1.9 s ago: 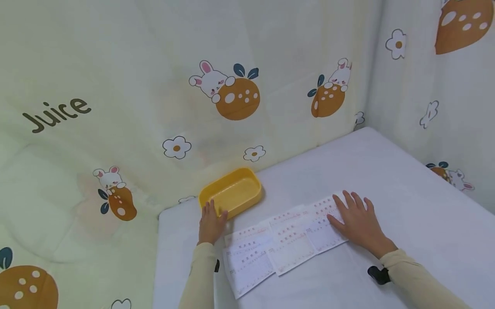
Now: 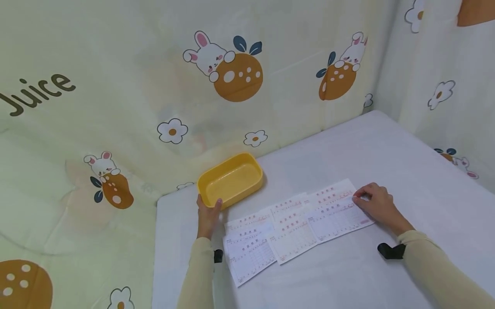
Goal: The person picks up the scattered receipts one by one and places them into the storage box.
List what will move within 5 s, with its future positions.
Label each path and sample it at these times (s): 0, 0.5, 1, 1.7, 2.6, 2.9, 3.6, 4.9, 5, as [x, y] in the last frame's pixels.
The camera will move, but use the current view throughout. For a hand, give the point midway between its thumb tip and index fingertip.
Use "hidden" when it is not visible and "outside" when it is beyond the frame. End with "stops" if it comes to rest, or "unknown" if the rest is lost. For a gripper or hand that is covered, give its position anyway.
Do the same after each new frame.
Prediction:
white receipt with blue print: [340, 221] [345, 216] [346, 212] [337, 196] [250, 164] [231, 163] [219, 171] [218, 188] [218, 188]
right hand: [359, 197] [364, 193] [369, 192] [363, 178] [275, 142] [256, 141] [242, 148] [269, 159] [274, 163]

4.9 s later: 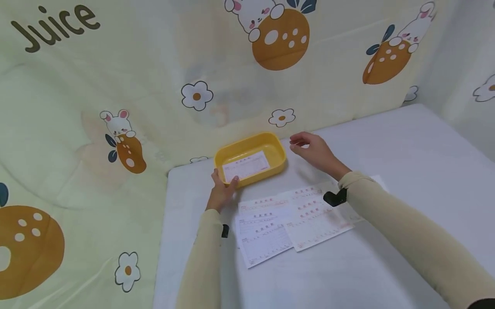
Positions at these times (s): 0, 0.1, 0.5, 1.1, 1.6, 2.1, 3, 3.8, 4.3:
white receipt with red print: [318, 228] [318, 228] [318, 228] [318, 228] [318, 228] [318, 226] [319, 211] [271, 166] [248, 152]
right hand: [297, 144] [302, 149] [322, 168] [335, 197] [336, 203] [339, 202] [340, 190] [296, 146] [272, 134]

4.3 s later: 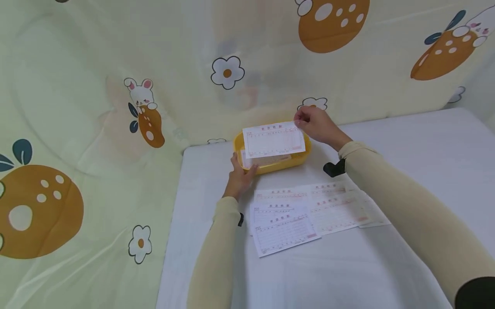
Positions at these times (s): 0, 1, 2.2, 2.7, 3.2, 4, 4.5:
white receipt with red print: [274, 140] [264, 141] [268, 152] stops
right hand: [302, 123] [291, 127] [306, 130] [316, 153] [310, 190] [310, 211] [312, 213]

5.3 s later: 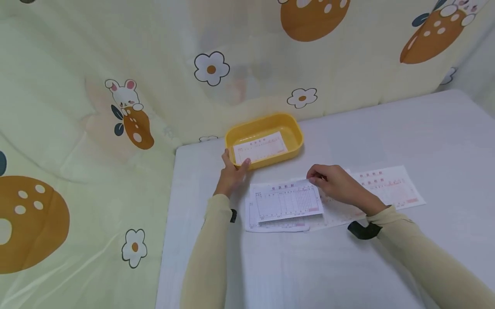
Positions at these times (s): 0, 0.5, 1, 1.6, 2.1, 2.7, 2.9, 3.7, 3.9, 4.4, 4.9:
white receipt with blue print: [288, 202] [274, 160] [260, 121] [260, 117] [254, 134] [261, 150] stops
right hand: [315, 180] [306, 143] [294, 107] [289, 102] [282, 118] [285, 119] [289, 118] [303, 134] [306, 147] [305, 184] [305, 199]

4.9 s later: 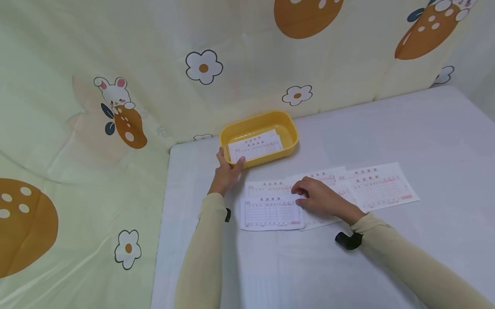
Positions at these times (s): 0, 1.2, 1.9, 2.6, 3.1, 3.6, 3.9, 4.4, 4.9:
white receipt with blue print: [271, 213] [274, 212] [280, 212] [278, 180] [265, 141] [256, 116] [253, 118] [256, 131] [256, 147]
right hand: [301, 197] [305, 195] [309, 192] [310, 162] [299, 126] [287, 102] [284, 104] [284, 114] [289, 114]

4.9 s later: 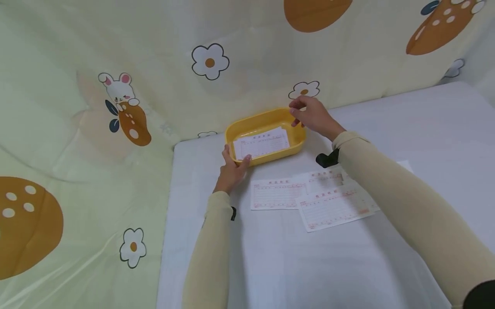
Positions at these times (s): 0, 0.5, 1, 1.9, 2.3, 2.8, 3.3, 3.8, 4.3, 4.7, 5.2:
white receipt with red print: [335, 209] [335, 209] [335, 209] [335, 209] [335, 209] [338, 209] [341, 205] [341, 200] [323, 174] [305, 141] [279, 114]
right hand: [296, 111] [321, 126] [345, 155] [358, 191] [358, 191] [359, 191] [361, 184] [361, 177] [349, 152] [334, 123] [309, 98]

